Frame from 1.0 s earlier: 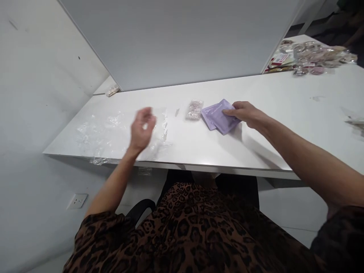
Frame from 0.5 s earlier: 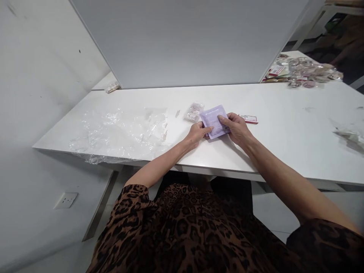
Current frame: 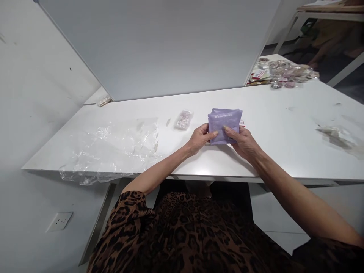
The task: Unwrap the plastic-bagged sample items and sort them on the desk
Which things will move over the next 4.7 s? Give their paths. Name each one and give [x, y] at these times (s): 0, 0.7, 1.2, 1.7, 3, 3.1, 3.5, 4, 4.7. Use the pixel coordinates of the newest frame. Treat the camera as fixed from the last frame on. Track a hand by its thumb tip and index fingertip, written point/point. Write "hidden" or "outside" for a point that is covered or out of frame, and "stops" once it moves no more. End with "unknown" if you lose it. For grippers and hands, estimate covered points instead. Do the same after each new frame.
plain purple sachet: [223, 128] [309, 68] hidden hidden hidden hidden hidden hidden hidden
patterned purple sachet: [227, 113] [311, 70] hidden hidden hidden hidden hidden hidden hidden
small red and white box: [242, 123] [242, 123] [242, 123] hidden [205, 132] [205, 131] [224, 112] [229, 123] [219, 123]
small red and white box: hidden [205, 131] [205, 131] [205, 131] [201, 139] [200, 138] [214, 116] [221, 121] [213, 119]
left hand: [222, 131]/[219, 126] [230, 142]/[233, 135] [231, 143]/[235, 141] [235, 144]/[238, 146] [238, 160]/[236, 162] [237, 159]/[235, 162] [225, 132]/[230, 134] [227, 119]/[222, 124] [215, 115]/[211, 124]
right hand: [223, 127]/[220, 126] [306, 68]/[300, 71] [251, 86]/[252, 85] unknown

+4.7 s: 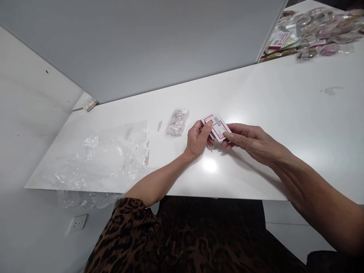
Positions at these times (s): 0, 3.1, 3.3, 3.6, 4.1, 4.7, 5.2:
clear plastic bag of pink samples: [177, 122] [182, 102] [197, 98] [205, 116] [200, 120] [209, 124] [210, 125]
left hand: [214, 118]/[211, 127] [225, 129]/[223, 135] [212, 122]/[213, 129] [195, 109]/[195, 113] [189, 107]/[193, 113] [175, 104]/[180, 107] [195, 116]/[192, 110]
right hand: [223, 132]/[217, 137] [190, 109]/[194, 110] [200, 102]/[205, 105] [206, 115]/[208, 119] [202, 115]/[203, 114] [206, 121]/[207, 114] [205, 113]/[208, 116]

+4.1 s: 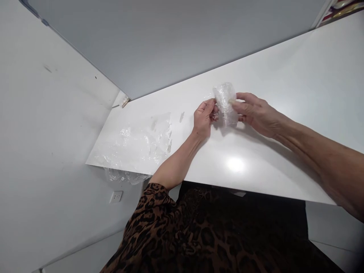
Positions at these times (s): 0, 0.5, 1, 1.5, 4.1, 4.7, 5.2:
clear plastic bag of pink samples: [225, 106] [236, 111] [238, 112] [229, 112] [234, 148] [242, 152] [215, 97]
left hand: [213, 94]/[217, 100] [198, 92]/[203, 95] [220, 103]/[217, 98] [207, 97]/[212, 97] [197, 100]/[204, 108] [222, 132]/[228, 119] [208, 100]/[208, 97]
right hand: [228, 101]/[229, 100] [233, 108]/[235, 100] [232, 98]/[236, 102] [230, 99]/[237, 97] [250, 94]/[244, 118] [232, 106]/[239, 111] [251, 78]/[241, 89]

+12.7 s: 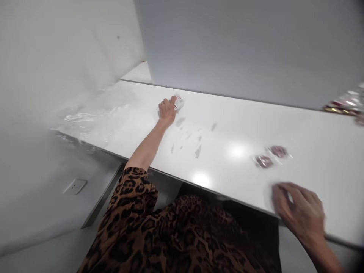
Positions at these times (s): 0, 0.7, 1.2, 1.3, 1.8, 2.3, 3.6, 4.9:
clear plastic bag for red and white boxes: [178, 102] [224, 129] [258, 126] [266, 133] [264, 138] [262, 139] [254, 130] [313, 124]
pair of red and white boxes: hidden [212, 122] [232, 118] [236, 122] [232, 131] [229, 133] [223, 122] [245, 139]
left hand: [174, 109]/[174, 100] [213, 133]/[214, 121] [247, 123]/[233, 116] [259, 136]/[242, 119] [243, 131]/[229, 122] [231, 124]/[238, 130] [220, 108]/[233, 112] [258, 135]/[248, 125]
right hand: [279, 188]/[273, 187] [281, 156]/[276, 150] [260, 121]/[251, 126] [261, 118]/[255, 121] [257, 127]/[253, 129] [260, 124]/[262, 130] [262, 124]/[257, 128] [308, 112]/[281, 123]

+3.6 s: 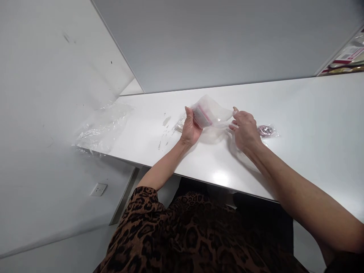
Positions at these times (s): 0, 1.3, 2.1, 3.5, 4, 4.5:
clear plastic bag for red and white boxes: [209, 116] [247, 99] [254, 103] [273, 117] [171, 95] [117, 124]
pair of red and white boxes: [204, 114] [227, 126] [232, 126] [228, 124] stops
left hand: [184, 102]/[205, 103] [217, 120]/[220, 112] [247, 134]/[231, 108] unknown
right hand: [232, 108]/[235, 113] [263, 87]/[247, 103] [270, 89]/[254, 93] [296, 75]/[298, 79] unknown

